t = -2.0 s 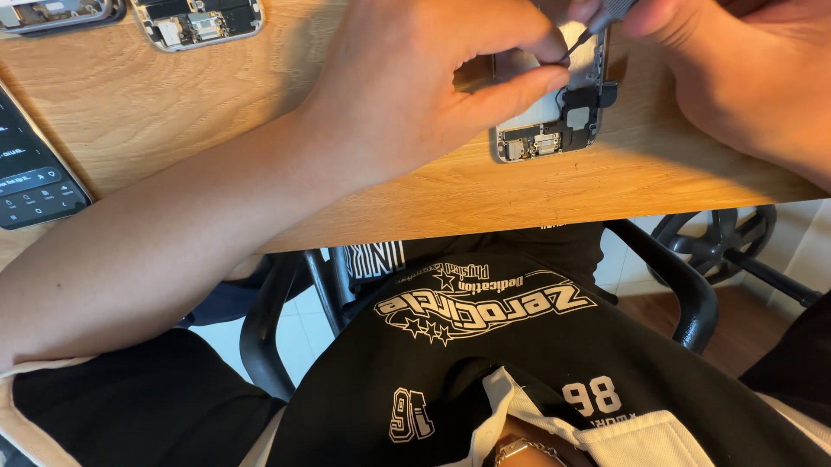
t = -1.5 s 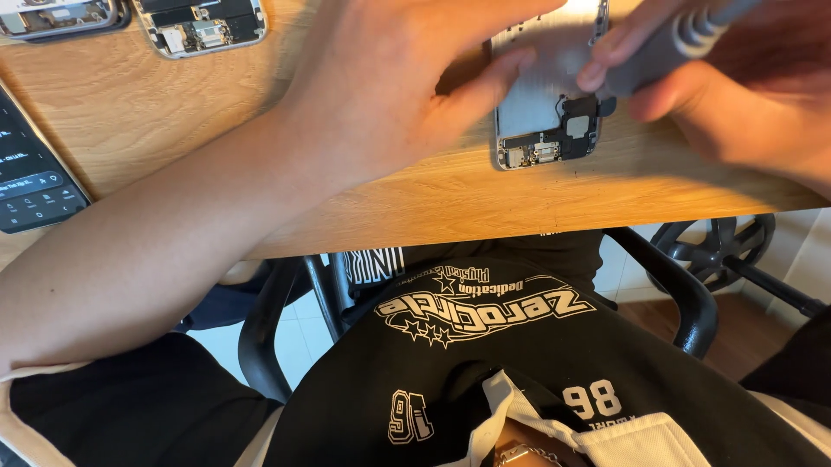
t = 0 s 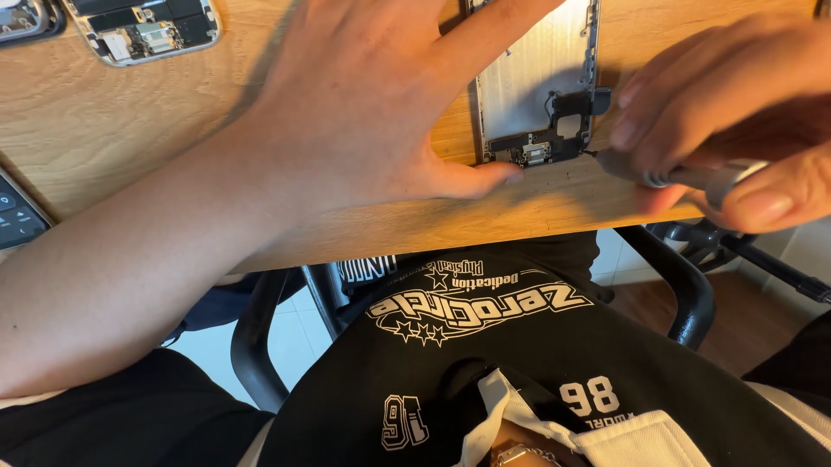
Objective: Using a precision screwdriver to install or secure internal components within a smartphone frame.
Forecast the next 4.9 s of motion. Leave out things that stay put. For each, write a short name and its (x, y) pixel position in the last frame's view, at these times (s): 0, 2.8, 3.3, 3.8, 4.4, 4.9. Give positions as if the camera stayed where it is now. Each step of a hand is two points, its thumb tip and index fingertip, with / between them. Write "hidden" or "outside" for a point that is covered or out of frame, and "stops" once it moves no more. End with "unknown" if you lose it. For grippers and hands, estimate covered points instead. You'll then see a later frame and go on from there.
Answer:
gray precision screwdriver: (662, 173) hidden hidden hidden (585, 129) (565, 141)
left hand: (516, 174)/outside (533, 54)/(526, 29) (532, 46)/(524, 30) (531, 56)/(532, 21) (504, 120)/outside (539, 131)/outside

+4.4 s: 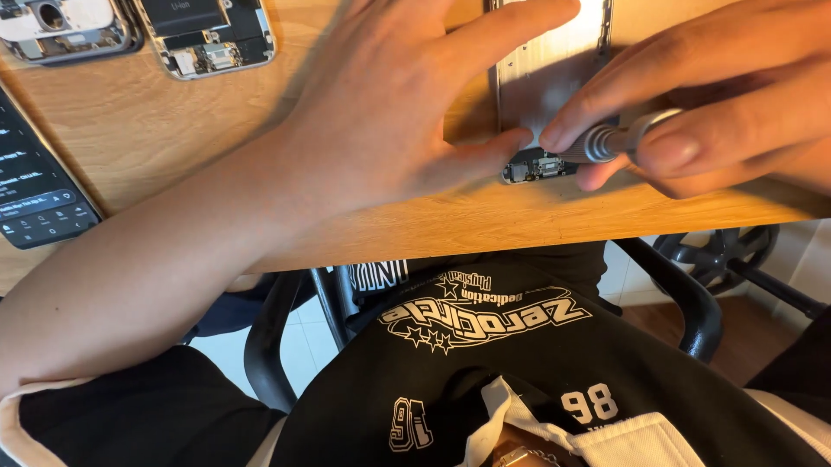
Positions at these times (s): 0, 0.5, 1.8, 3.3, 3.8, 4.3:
gray precision screwdriver: (600, 143) (583, 153) (592, 170) hidden outside outside
left hand: (526, 135)/(559, 11) (557, 145)/(559, 19) (531, 152)/(560, 15) (539, 110)/outside (544, 59)/(546, 23) (542, 58)/(546, 23)
right hand: (662, 180)/(645, 155) (645, 178)/(609, 170) (659, 223)/(601, 155) unknown

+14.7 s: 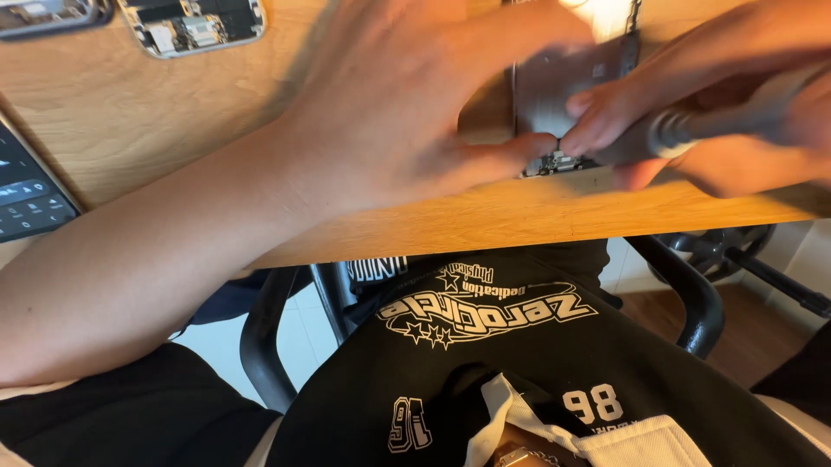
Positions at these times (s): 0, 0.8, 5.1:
gray precision screwdriver: (665, 134) (735, 83) hidden
left hand: (552, 154)/(556, 98) (581, 125)/(573, 117) (552, 156)/(567, 76)
right hand: (633, 156)/(588, 145) (616, 123)/(624, 84) unknown

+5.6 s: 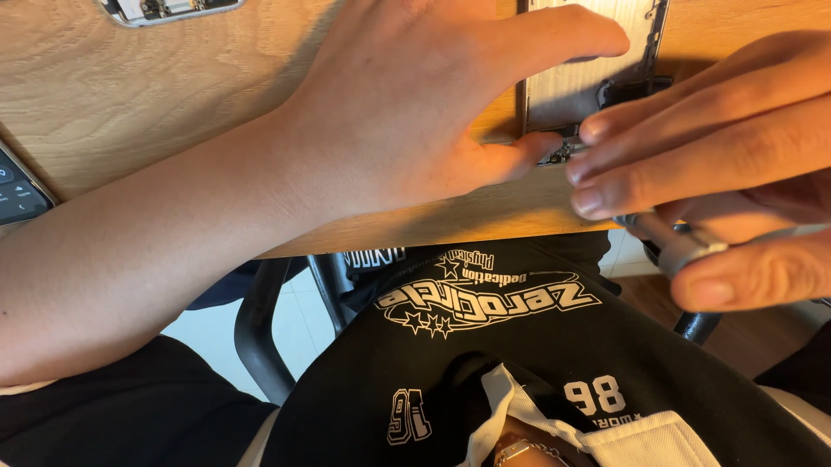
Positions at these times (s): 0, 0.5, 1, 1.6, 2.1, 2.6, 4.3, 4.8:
gray precision screwdriver: hidden (669, 164) (712, 116) (727, 129) (701, 133) (754, 105) hidden hidden
left hand: (549, 141)/(584, 55) (552, 146)/(575, 79) (577, 144)/(595, 128) (583, 137)/(596, 129) (592, 128)/(595, 127) (562, 146)/(564, 122) (557, 167)/(563, 122) (544, 161)/(559, 118)

